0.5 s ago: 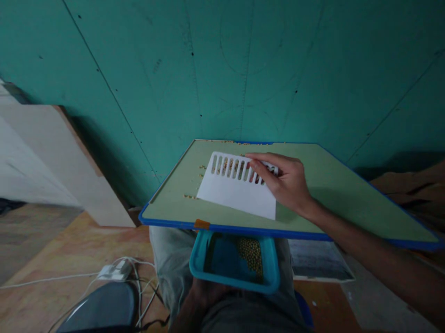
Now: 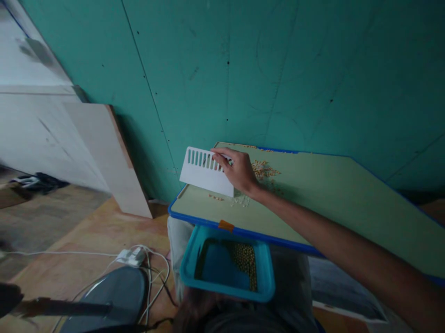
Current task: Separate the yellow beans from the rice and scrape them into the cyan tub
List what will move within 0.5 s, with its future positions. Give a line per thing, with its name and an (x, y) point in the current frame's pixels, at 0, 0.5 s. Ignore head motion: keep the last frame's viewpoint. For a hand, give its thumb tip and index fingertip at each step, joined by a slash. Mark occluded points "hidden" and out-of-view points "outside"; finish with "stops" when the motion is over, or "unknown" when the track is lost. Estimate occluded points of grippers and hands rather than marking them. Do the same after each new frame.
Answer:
white slotted plastic scraper: (207, 173) (197, 178)
cyan plastic tub: (232, 261) (212, 256)
right hand: (215, 155)/(208, 153) (204, 159)/(199, 157)

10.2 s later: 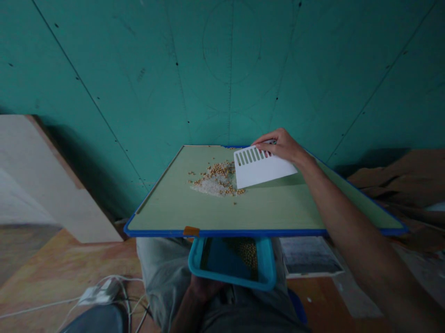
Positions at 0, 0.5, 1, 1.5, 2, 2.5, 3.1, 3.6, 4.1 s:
white slotted plastic scraper: (262, 166) (259, 170) (255, 170) (236, 165) (219, 176) (218, 181) (216, 186) (216, 185) (211, 190)
yellow beans mixed with rice: (218, 180) (218, 180) (217, 181) (219, 187) (230, 190) (231, 193) (235, 198) (234, 198) (234, 202)
right hand: (256, 146)/(252, 147) (252, 149)/(249, 150) (248, 150)/(245, 150) (238, 146)/(236, 147) (222, 156)/(220, 156) (220, 160)/(217, 160) (219, 162)/(214, 163) (218, 163)/(213, 164) (216, 167)/(210, 168)

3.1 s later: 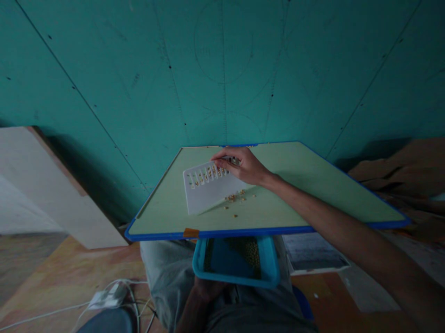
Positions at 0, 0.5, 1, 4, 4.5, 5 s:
white slotted plastic scraper: (213, 187) (213, 186) (209, 191) (202, 210) (200, 222) (239, 159)
yellow beans mixed with rice: (234, 198) (233, 198) (232, 202) hidden (217, 181) (217, 181)
right hand: (215, 163)/(210, 164) (214, 164)/(209, 166) (212, 168)/(207, 169) (204, 184)/(199, 185) (199, 193)/(194, 195) (248, 139)/(243, 140)

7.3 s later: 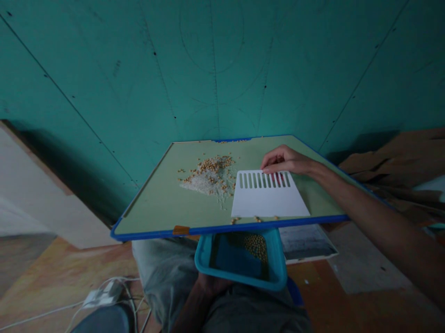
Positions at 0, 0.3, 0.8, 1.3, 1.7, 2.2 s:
white slotted plastic scraper: (268, 195) (258, 201) (255, 181) (253, 185) (252, 186) (253, 176)
left hand: (215, 242)/(234, 240) (217, 244)/(235, 241) (211, 243)/(227, 239) (209, 243)/(225, 243) (214, 239)/(228, 246) (217, 240)/(232, 240)
right hand: (263, 173)/(262, 173) (255, 179)/(253, 180) (252, 160)/(251, 161) (247, 162)/(243, 162) (245, 168)/(244, 164) (249, 157)/(248, 154)

